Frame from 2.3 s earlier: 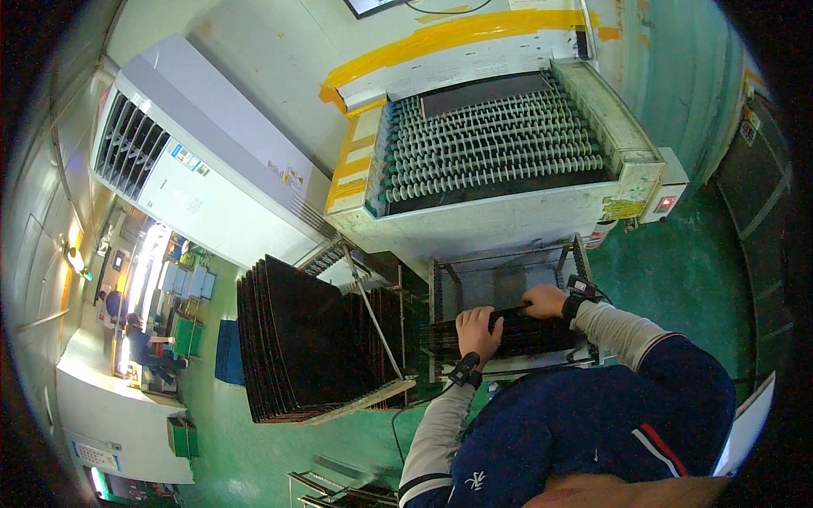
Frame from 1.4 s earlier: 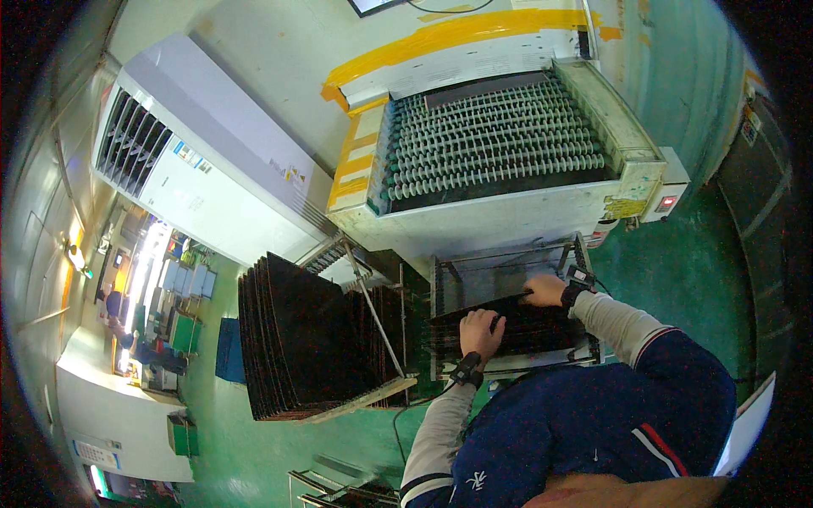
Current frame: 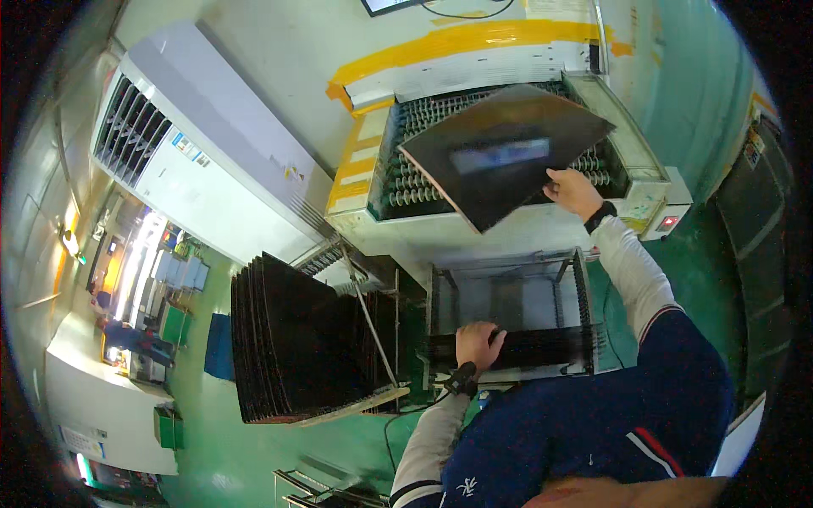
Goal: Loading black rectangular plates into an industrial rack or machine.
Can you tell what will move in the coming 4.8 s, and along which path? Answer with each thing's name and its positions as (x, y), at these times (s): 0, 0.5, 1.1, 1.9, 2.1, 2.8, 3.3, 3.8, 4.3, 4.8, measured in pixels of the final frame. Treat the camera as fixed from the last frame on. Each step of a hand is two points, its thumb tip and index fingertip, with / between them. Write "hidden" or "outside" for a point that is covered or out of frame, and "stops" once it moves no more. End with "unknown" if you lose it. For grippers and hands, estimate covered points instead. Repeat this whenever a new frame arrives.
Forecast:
black rectangular plate: (502, 152) (507, 118) (516, 105) stops
black rectangular plate: hidden hidden hidden hidden hidden (504, 334) (501, 332) (503, 342) (500, 357) (520, 173)
left hand: (503, 332)/(495, 331) (503, 335)/(494, 331) (503, 335)/(494, 331) (502, 334)/(494, 329) (502, 333)/(494, 328) (500, 345)/(490, 332) (503, 338)/(487, 341) stops
right hand: (552, 171)/(552, 172) (514, 165)/(508, 170) (506, 182)/(502, 188) (520, 337)/(520, 330) (520, 334)/(523, 330) (520, 324)/(522, 321) (525, 324)/(526, 318) (528, 329)/(526, 325) (528, 328)/(536, 320) (583, 208)/(576, 201)

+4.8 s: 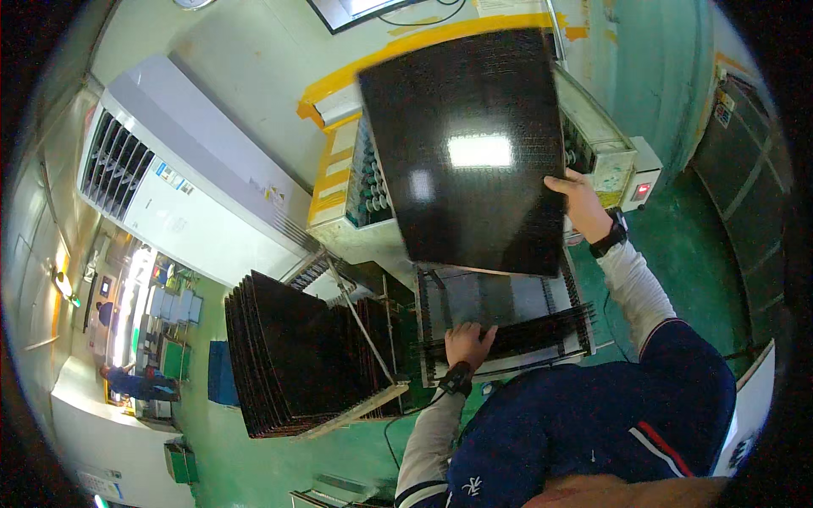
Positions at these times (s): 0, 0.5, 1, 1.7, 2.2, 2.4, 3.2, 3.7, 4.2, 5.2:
black rectangular plate: (470, 155) (478, 165) (477, 151) (472, 142) (452, 129) stops
left hand: (494, 328)/(479, 333) (491, 328)/(475, 337) (492, 326)/(477, 331) (493, 327)/(477, 330) (492, 326)/(478, 328) (492, 327)/(478, 325) (492, 328)/(478, 319) (492, 329)/(478, 316) stops
right hand: (547, 185)/(540, 180) (505, 198)/(504, 199) (489, 198)/(487, 209) (477, 189)/(469, 197) (473, 263)/(477, 270) (497, 318)/(501, 313) (504, 325)/(509, 321) (503, 326)/(513, 323) (503, 324)/(511, 321) (504, 323)/(507, 317)

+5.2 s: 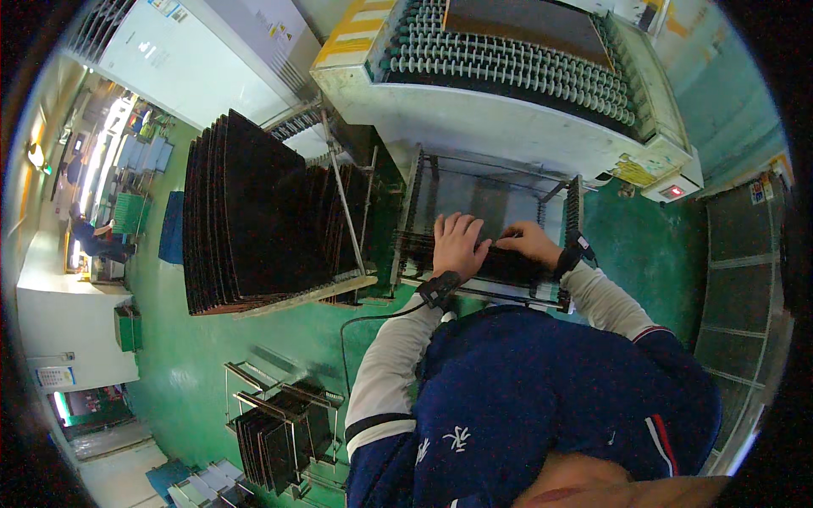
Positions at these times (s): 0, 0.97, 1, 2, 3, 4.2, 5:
black rectangular plate: hidden (488, 237) (488, 237) (482, 233) (573, 203) (608, 38) (668, 10)
left hand: (486, 242)/(479, 221) (488, 243)/(477, 222) (489, 243)/(479, 221) (488, 241)/(475, 243) (483, 245)/(470, 245) stops
right hand: (499, 245)/(503, 239) (498, 239)/(503, 232) (499, 238)/(505, 230) (505, 237)/(502, 226) (549, 184)/(559, 175) (542, 100)/(528, 105) (520, 110)/(512, 121)

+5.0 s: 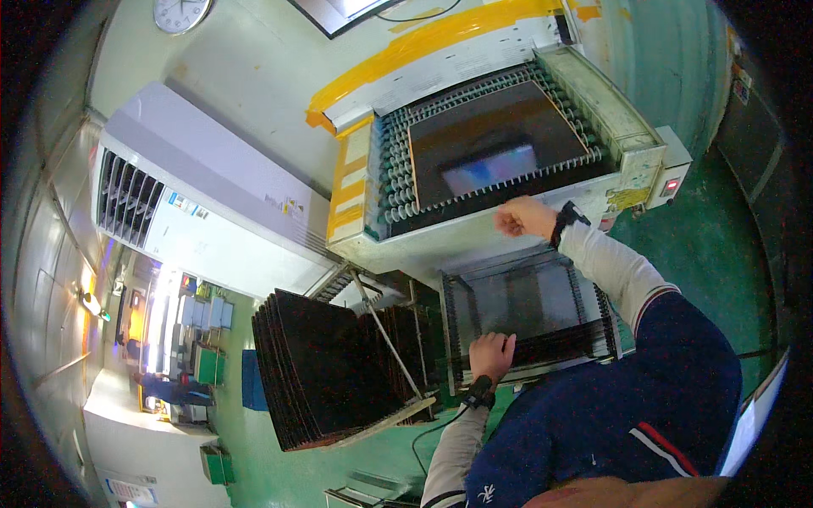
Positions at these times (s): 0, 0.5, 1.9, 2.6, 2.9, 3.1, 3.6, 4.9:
right hand: (502, 211)/(500, 223) (526, 343)/(533, 335) (528, 337)/(537, 328) stops

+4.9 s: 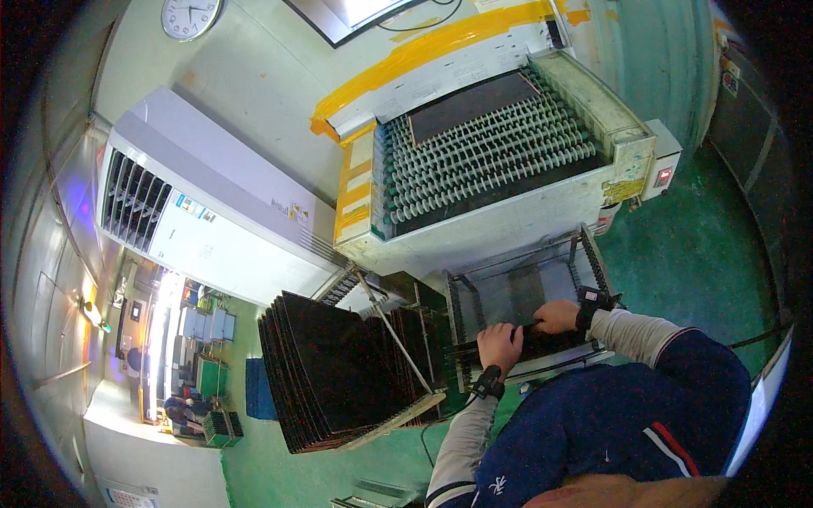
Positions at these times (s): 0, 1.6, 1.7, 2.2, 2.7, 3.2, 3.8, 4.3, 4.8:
black rectangular plate: (525, 326) (522, 332) (524, 334) (504, 308) (488, 160) (487, 137) (467, 132) stops
left hand: (519, 329)/(510, 330) (533, 339)/(518, 347) (533, 340)/(518, 348) (533, 339)/(519, 344) (531, 335)/(517, 342) (533, 337)/(520, 340) (532, 336)/(519, 339) (534, 335)/(520, 335) (535, 336)/(519, 328)
right hand: (538, 329)/(539, 323) (543, 328)/(543, 324) (542, 327)/(543, 323) (542, 273)/(551, 261) (539, 171)/(540, 172) (508, 164)/(504, 169) (498, 220)/(498, 231) (551, 330)/(551, 329) (553, 325)/(557, 326)

